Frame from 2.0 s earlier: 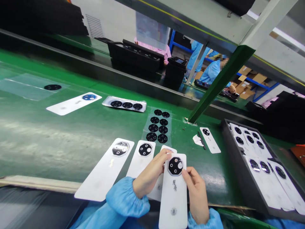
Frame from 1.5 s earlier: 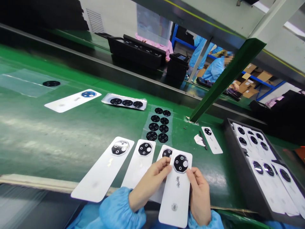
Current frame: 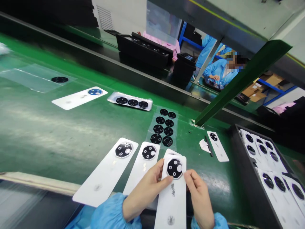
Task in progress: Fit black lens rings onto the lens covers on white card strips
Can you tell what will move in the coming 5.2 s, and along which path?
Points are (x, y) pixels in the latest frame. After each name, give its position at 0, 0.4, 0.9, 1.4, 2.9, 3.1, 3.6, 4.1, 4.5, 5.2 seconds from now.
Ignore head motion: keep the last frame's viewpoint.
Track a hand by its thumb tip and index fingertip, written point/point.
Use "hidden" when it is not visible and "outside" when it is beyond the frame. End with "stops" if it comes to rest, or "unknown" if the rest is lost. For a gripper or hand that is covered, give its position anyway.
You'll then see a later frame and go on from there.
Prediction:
white phone back cover: (172, 196) (137, 192) (131, 198) (130, 201) (142, 206) (143, 207) (144, 208) stops
black round lens cover: (167, 141) (167, 141) (168, 141) (168, 142) (170, 168) (170, 168) (153, 176) stops
left hand: (177, 176)/(176, 164) (138, 170)/(139, 156) (133, 174)/(138, 157) (134, 177)/(139, 161) (145, 184)/(148, 158) (146, 186)/(150, 159) stops
right hand: (187, 172)/(182, 179) (172, 147)/(170, 139) (169, 146)/(170, 138) (169, 146)/(167, 138) (173, 175)/(173, 160) (173, 175)/(172, 159) (160, 183)/(154, 168) stops

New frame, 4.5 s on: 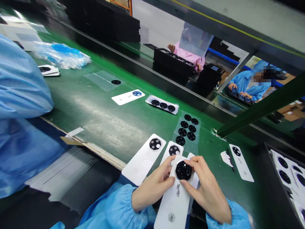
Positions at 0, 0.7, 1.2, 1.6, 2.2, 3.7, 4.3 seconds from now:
left hand: (179, 178)/(179, 157) (179, 177)/(181, 157) (175, 170)/(177, 158) (177, 169)/(179, 159) (176, 166)/(179, 158) (176, 165)/(180, 156) (188, 181)/(185, 161)
right hand: (186, 179)/(184, 164) (186, 178)/(184, 165) (184, 179)/(182, 165) (182, 178)/(183, 163) (190, 183)/(188, 171) (192, 175)/(188, 179) (193, 179)/(191, 184)

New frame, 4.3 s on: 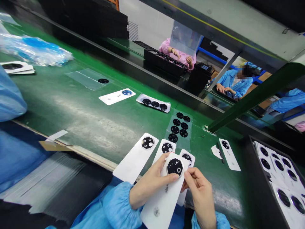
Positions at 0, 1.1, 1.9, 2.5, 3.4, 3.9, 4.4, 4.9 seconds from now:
white phone back cover: (164, 192) (174, 200) (176, 204) (177, 203) (180, 190) (177, 172) (207, 115) (201, 112)
black round lens cover: (174, 168) (181, 174) (181, 177) (184, 175) (184, 164) (177, 152) (206, 107) (199, 107)
left hand: (179, 174)/(177, 156) (180, 177)/(178, 155) (180, 159)/(177, 166) (181, 161)/(177, 167) (184, 171)/(183, 161) (175, 159)/(175, 152) (177, 215)/(186, 185) (179, 203)/(185, 183)
right hand: (184, 173)/(182, 178) (184, 170)/(184, 180) (181, 165)/(182, 172) (186, 162)/(184, 168) (182, 171)/(183, 162) (177, 180)/(176, 178) (211, 120)/(210, 120) (203, 111)/(202, 111)

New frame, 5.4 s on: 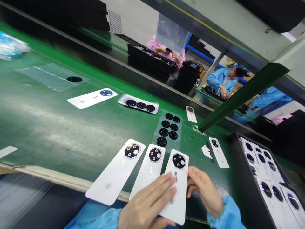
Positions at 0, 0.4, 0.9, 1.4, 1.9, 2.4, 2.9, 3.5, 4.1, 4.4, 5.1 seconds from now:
white phone back cover: (175, 187) (158, 199) (137, 203) (135, 206) (133, 205) (140, 212) (153, 207) (152, 207) (137, 201) (126, 198) (101, 192)
left hand: (173, 225)/(179, 191) (153, 183)/(155, 164) (153, 178)/(155, 164) (153, 178)/(154, 163) (153, 180)/(154, 167) (163, 193)/(164, 176) (166, 191)/(167, 176) (164, 182)/(164, 169) (150, 176)/(150, 162) unknown
right hand: (188, 169)/(183, 175) (175, 177)/(173, 184) (165, 179)/(163, 186) (164, 177)/(161, 182) (163, 179)/(162, 185) unknown

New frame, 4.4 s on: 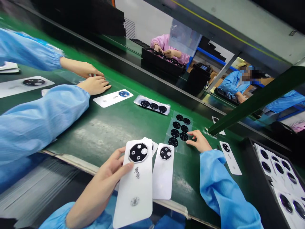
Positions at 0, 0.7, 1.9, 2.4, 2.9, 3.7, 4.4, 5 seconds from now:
white phone back cover: (154, 190) (133, 182) (163, 194) (167, 195) (169, 196) (173, 180) (172, 183) (175, 197)
black round lens cover: (184, 137) (184, 136) (191, 142) (200, 160) (199, 169) (198, 170) (196, 169) (193, 169)
right hand: (188, 142)/(188, 136) (183, 140)/(185, 133) (191, 145)/(192, 138) (202, 166)/(201, 155) (201, 176)/(200, 162) (201, 177)/(200, 161) (199, 175)/(198, 160) (197, 176)/(195, 161)

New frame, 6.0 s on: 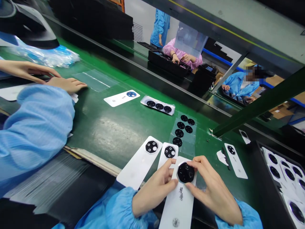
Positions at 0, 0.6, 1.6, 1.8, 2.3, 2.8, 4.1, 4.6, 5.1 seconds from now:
white phone back cover: (180, 198) (179, 198) (173, 197) stops
left hand: (185, 179)/(184, 166) (185, 179)/(184, 166) (178, 167)/(180, 163) (178, 166)/(181, 165) (179, 164)/(181, 165) (180, 165)/(183, 164) (190, 181)/(185, 165) (183, 174)/(185, 161) (190, 181)/(185, 163)
right hand: (192, 181)/(187, 167) (191, 181)/(186, 167) (188, 181)/(183, 168) (188, 179)/(183, 162) (191, 182)/(188, 167) (197, 187)/(192, 168) (193, 169)/(193, 180) (192, 170)/(189, 172) (192, 169)/(191, 176)

